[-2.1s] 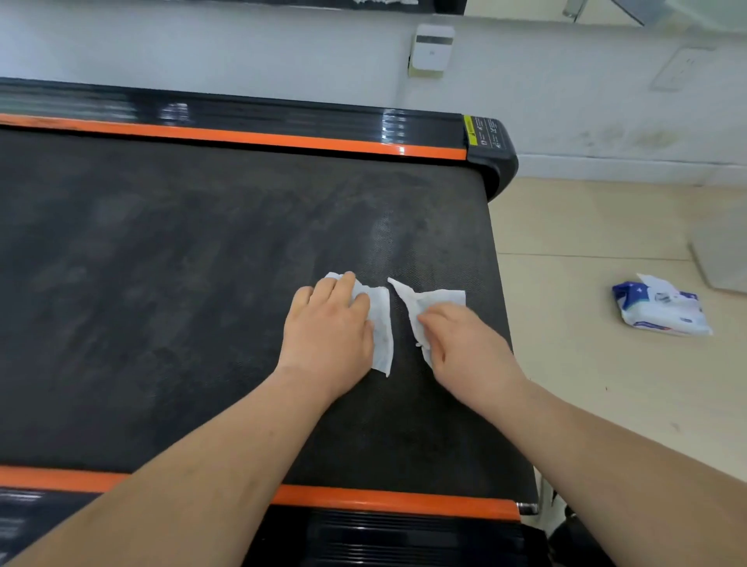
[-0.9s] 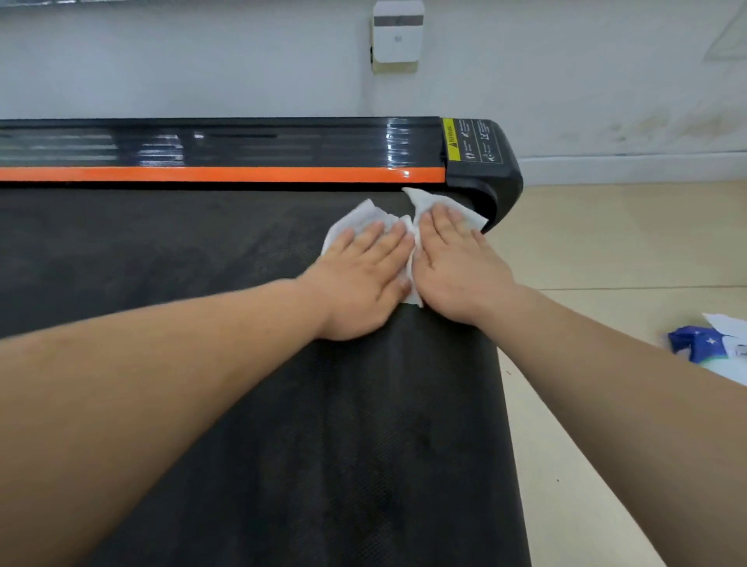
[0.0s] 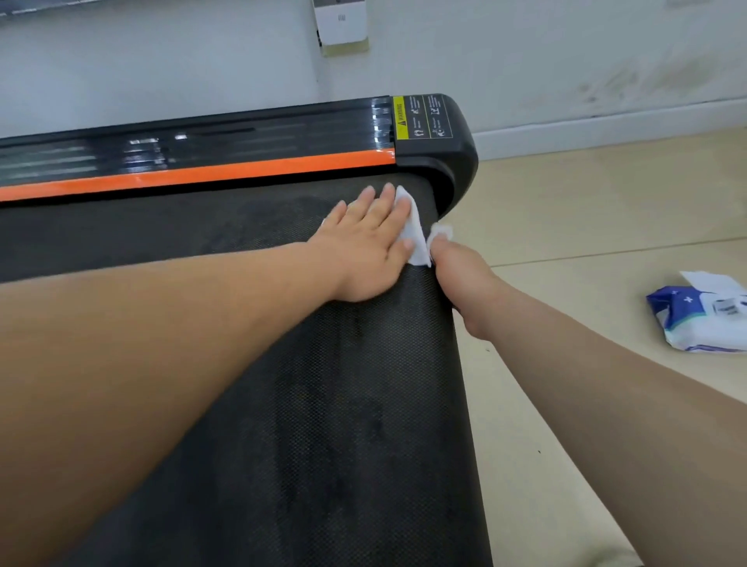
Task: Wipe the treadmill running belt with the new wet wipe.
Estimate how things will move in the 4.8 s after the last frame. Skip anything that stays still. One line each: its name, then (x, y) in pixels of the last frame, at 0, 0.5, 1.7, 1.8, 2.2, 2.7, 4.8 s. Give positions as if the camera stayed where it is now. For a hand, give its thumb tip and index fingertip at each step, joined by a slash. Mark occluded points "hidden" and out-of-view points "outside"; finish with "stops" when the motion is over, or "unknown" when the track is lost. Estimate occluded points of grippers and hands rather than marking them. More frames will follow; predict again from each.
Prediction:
white wet wipe: (409, 228) (384, 273) (362, 274) (366, 297) (382, 252) (346, 305) outside
white wet wipe: (440, 235) (429, 189) (431, 255) (436, 262) (431, 270) (430, 223) outside
left hand: (405, 241)/(402, 198) (407, 293)/(400, 240) (340, 268)/(360, 280) (326, 265)/(348, 261) (367, 306)/(358, 329) (423, 328)/(394, 270) outside/(402, 556)
right hand: (431, 230)/(414, 241) (417, 210)/(422, 180) (435, 246)/(441, 282) (432, 255)/(459, 289) (420, 265)/(422, 270) (419, 227)/(434, 231) outside

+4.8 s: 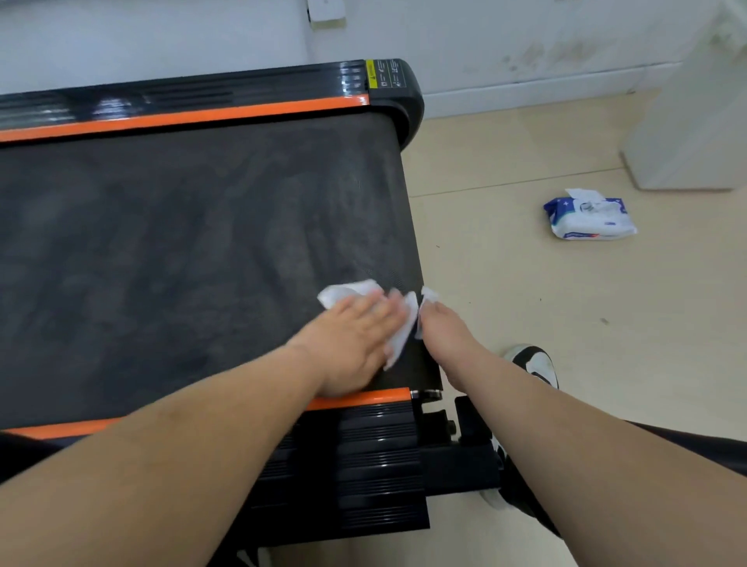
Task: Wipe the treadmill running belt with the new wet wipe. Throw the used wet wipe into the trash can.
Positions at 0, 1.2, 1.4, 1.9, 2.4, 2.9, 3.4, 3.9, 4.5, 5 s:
white wet wipe: (368, 310) (349, 329) (367, 322) (314, 303) (332, 200) (309, 157) (370, 268) (428, 395) (379, 288) (428, 200)
white wet wipe: (426, 304) (439, 364) (424, 290) (397, 262) (384, 165) (400, 211) (418, 263) (442, 377) (380, 263) (431, 180)
left hand: (377, 328)/(380, 284) (396, 353)/(386, 309) (392, 344)/(392, 301) (347, 313)/(334, 276) (358, 205)/(350, 176) (322, 165)/(304, 144) (408, 293)/(413, 258) (404, 365)/(406, 378) (369, 252)/(388, 244) (407, 198)/(434, 170)
right hand: (425, 300)/(407, 308) (438, 358)/(426, 365) (424, 298)/(410, 292) (388, 289)/(392, 258) (378, 181)/(384, 160) (400, 178)/(385, 184) (411, 278)/(404, 292) (438, 357)/(428, 370) (375, 241)/(371, 255) (401, 196)/(420, 171)

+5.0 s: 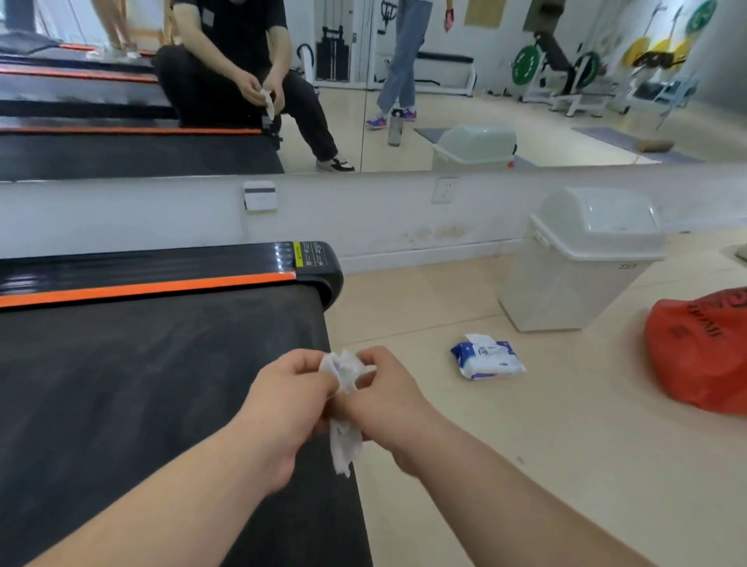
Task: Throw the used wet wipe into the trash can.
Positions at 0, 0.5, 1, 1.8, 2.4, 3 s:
white wet wipe: (345, 397) (343, 341) (414, 332) (578, 201) hidden hidden
white wet wipe: (347, 380) (342, 334) (411, 326) (578, 201) hidden hidden
white trash can swing lid: (612, 219) (612, 219) (612, 219) (612, 219) (609, 198) (612, 193)
left hand: (328, 395)/(349, 371) (337, 333)/(347, 331) (419, 315)/(411, 312) (585, 210)/(594, 194) (588, 221)/(584, 205) (570, 219)/(568, 205)
right hand: (322, 398)/(338, 371) (340, 328)/(327, 323) (420, 326)/(410, 322) (575, 205)/(573, 204) (592, 225)/(592, 235) (592, 210)/(596, 225)

